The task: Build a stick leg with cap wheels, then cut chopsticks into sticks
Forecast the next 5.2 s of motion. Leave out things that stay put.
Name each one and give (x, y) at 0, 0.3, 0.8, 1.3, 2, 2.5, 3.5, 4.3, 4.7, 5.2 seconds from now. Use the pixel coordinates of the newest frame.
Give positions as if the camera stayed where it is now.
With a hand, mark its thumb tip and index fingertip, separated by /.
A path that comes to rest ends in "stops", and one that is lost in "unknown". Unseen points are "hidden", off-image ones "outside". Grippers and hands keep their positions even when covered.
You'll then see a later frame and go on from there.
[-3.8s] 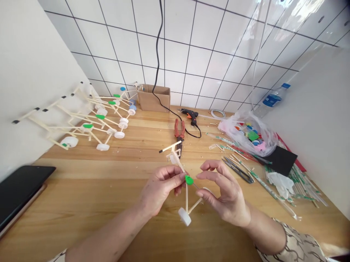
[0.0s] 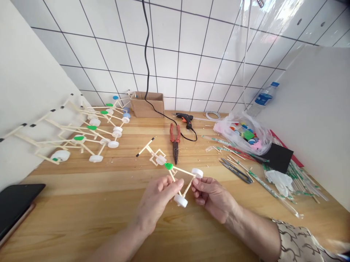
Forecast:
wooden stick tricycle with green seat and white cap wheels: (169, 167) (165, 171) (163, 172) (164, 171) (165, 170) (163, 170) (168, 168) (172, 170) stops
left hand: (182, 178)/(181, 192) (191, 187)/(182, 194) (190, 189)/(184, 199) (188, 190)/(183, 200) (188, 191)/(183, 199) (188, 188)/(183, 196) (181, 177)/(188, 186) (184, 179)/(190, 187) (185, 180)/(191, 184) (186, 181)/(190, 190)
right hand: (192, 181)/(194, 186) (190, 184)/(193, 189) (189, 186)/(191, 194) (188, 188)/(191, 194) (189, 193)/(192, 199) (187, 219)/(192, 227) (184, 207)/(180, 203) (186, 201)/(180, 210) (187, 200)/(181, 206) (187, 200)/(184, 206)

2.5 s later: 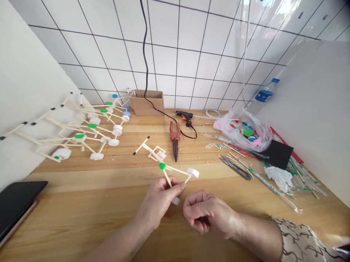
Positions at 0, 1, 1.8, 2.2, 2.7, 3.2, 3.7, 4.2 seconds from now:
wooden stick tricycle with green seat and white cap wheels: (163, 167) (168, 165) (172, 166) (172, 166) (171, 166) (170, 166) (169, 165) (166, 164)
left hand: (188, 184)/(183, 192) (181, 173)/(188, 182) (184, 175)/(190, 184) (185, 176)/(191, 181) (186, 177)/(190, 186) (184, 177)/(189, 183) (189, 182)/(189, 183) (186, 182)/(187, 180)
right hand: (187, 214)/(192, 222) (184, 202)/(180, 198) (186, 197)/(180, 205) (188, 196)/(181, 202) (187, 195)/(184, 201) (216, 174)/(212, 186) (206, 202)/(204, 197) (190, 196)/(197, 196)

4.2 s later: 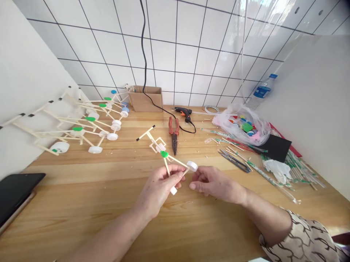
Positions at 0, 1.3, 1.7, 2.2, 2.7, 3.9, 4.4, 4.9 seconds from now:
wooden stick tricycle with green seat and white cap wheels: (165, 155) (170, 156) (169, 158) (168, 156) (162, 151) (197, 188) (202, 197) (206, 203)
left hand: (185, 172)/(186, 172) (181, 170)/(180, 173) (174, 172)/(170, 180) (175, 171)/(168, 182) (167, 164)/(161, 177) (197, 211)/(188, 221) (201, 225)/(192, 234) (184, 178)/(181, 173)
right hand: (189, 187)/(196, 187) (217, 145)/(222, 155) (213, 155)/(210, 160) (208, 160)/(205, 165) (206, 163)/(204, 168) (196, 171)/(191, 159) (188, 172)/(183, 163) (188, 175)/(185, 166)

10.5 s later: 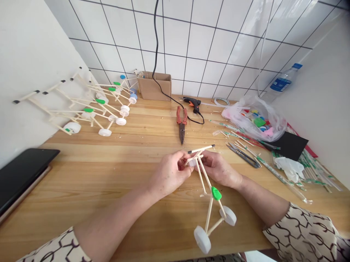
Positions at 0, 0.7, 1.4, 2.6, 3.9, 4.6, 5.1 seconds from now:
wooden stick tricycle with green seat and white cap wheels: (213, 192) (212, 191) (206, 193) (200, 195) (203, 195) (221, 171) (225, 163)
left hand: (193, 167)/(194, 164) (193, 168)/(193, 164) (189, 171)/(196, 159) (190, 168)/(193, 163) (189, 168)/(190, 168) (184, 164)/(188, 161) (180, 152)/(178, 159)
right hand: (193, 166)/(187, 160) (193, 167)/(188, 161) (192, 167)/(188, 161) (227, 144)/(229, 152) (194, 215)/(204, 200) (213, 183)/(219, 178) (219, 175)/(222, 169)

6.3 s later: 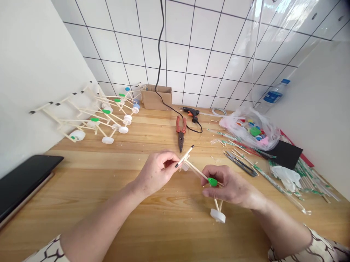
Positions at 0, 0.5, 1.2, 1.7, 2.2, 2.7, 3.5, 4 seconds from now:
wooden stick tricycle with green seat and white cap wheels: (208, 181) (216, 169) (211, 178) (211, 177) (210, 177) (206, 162) (109, 137) (97, 141)
left hand: (182, 163)/(182, 169) (151, 138)/(149, 143) (177, 170)/(174, 171) (179, 178)/(173, 180) (182, 198)/(172, 202) (179, 225)/(178, 227) (181, 223)/(177, 219) (180, 222)/(180, 217)
right hand: (203, 194)/(204, 188) (210, 179)/(211, 176) (209, 191)/(205, 181) (228, 179)/(223, 171) (220, 178)/(217, 185) (210, 166)/(211, 170) (126, 141)/(124, 144) (116, 142)/(111, 147)

